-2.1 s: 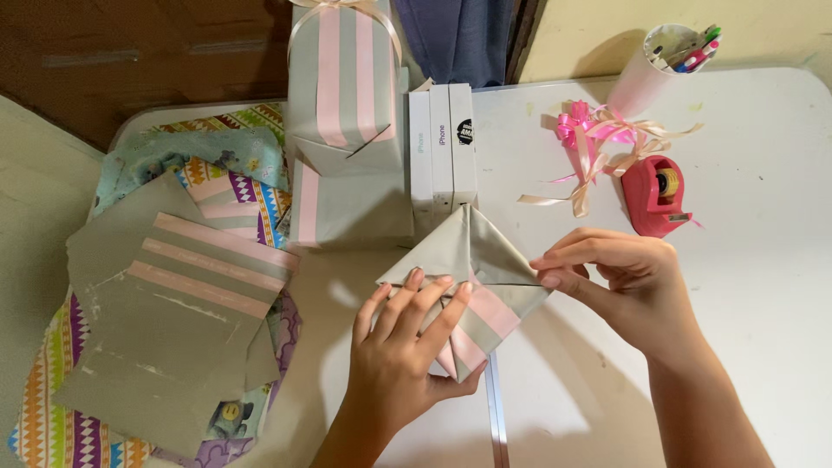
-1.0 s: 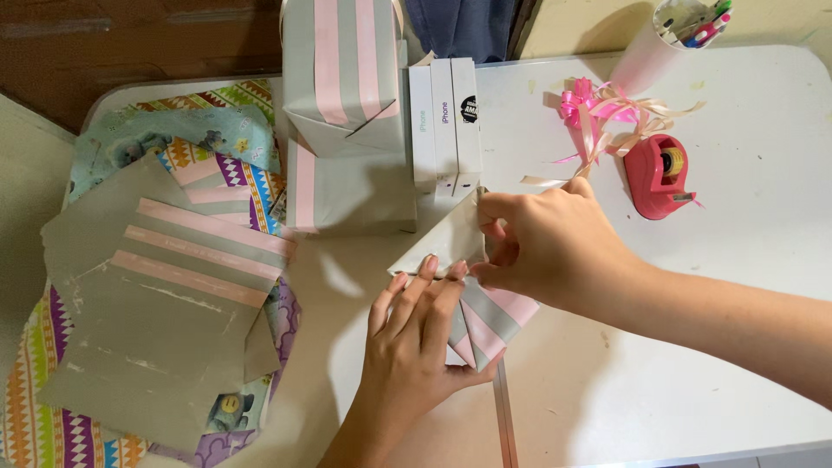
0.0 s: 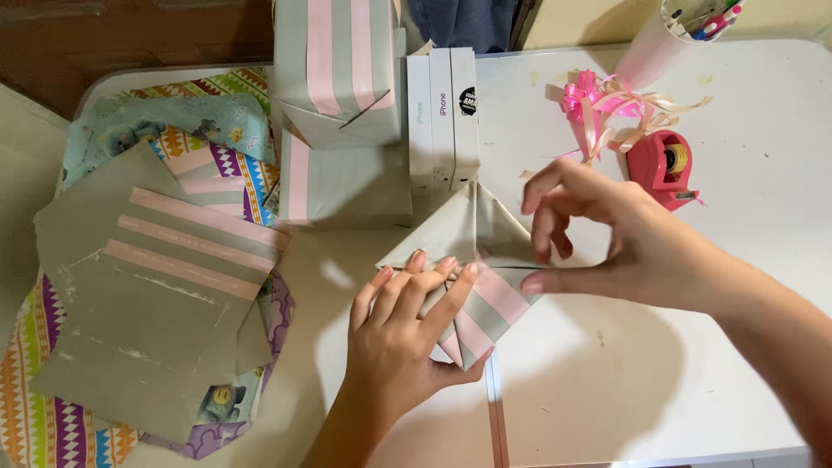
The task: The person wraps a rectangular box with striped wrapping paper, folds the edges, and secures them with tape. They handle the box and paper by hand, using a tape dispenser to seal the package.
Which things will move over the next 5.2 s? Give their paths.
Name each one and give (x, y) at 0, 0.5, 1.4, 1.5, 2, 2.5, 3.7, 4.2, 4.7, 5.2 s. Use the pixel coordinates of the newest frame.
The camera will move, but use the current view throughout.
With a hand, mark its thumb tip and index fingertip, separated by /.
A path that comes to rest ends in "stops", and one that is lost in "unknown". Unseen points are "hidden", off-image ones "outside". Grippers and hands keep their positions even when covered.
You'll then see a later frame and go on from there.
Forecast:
gray gift box with pink stripes, no bow: (468, 276) (474, 273) (485, 287) (487, 286) (477, 282) (479, 282) (450, 242) (577, 153) (548, 98) (561, 172)
left hand: (487, 346)/(469, 270) (486, 355)/(500, 287) (497, 354)/(502, 285) (498, 361)/(501, 288) (486, 362)/(495, 283) (497, 360)/(489, 271) (471, 328)/(390, 254) (485, 285)/(462, 225) (495, 283)/(470, 229) (480, 279)/(445, 213)
right hand: (531, 289)/(531, 217) (494, 336)/(508, 210) (479, 276)/(456, 239) (479, 281)/(456, 244) (474, 316)/(490, 226) (471, 319)/(460, 245) (515, 322)/(507, 237) (629, 231)/(602, 205) (601, 146)/(583, 129) (578, 249)/(592, 201)

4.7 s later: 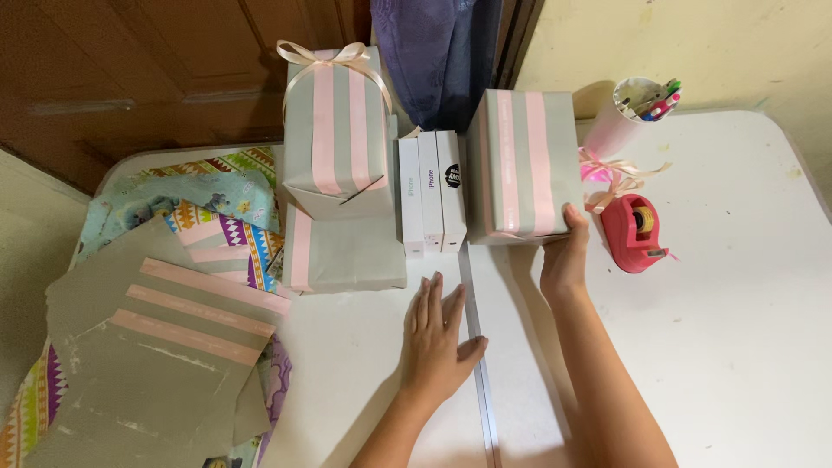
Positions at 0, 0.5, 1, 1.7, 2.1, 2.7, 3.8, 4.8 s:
gray gift box with pink stripes, no bow: (524, 166) (538, 235) (494, 283) (472, 279) (461, 284) (439, 302) (454, 343) (448, 373)
left hand: (484, 340)/(457, 287) (466, 338)/(432, 274) (453, 374)/(419, 285) (449, 343)/(403, 272) (453, 344)/(395, 269) (442, 346)/(380, 268) (428, 360)/(384, 279) (400, 320)/(398, 281)
right hand: (574, 209)/(559, 192) (557, 308)/(570, 259) (515, 379)/(525, 314) (501, 346)/(525, 292) (485, 338)/(517, 293) (458, 306)/(482, 244) (470, 285)/(484, 248) (454, 297)/(442, 284)

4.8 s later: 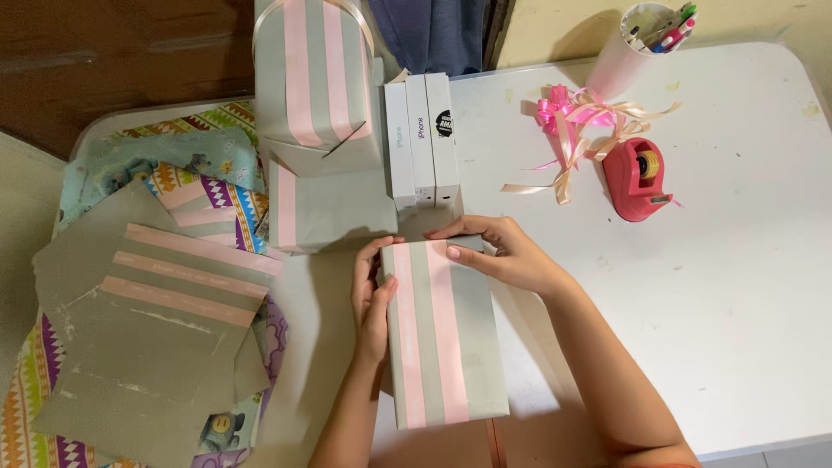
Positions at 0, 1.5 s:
gray gift box with pink stripes, no bow: (443, 329) (450, 283)
left hand: (393, 279)/(389, 239) (449, 356)/(385, 250)
right hand: (447, 253)/(434, 241) (474, 345)/(461, 248)

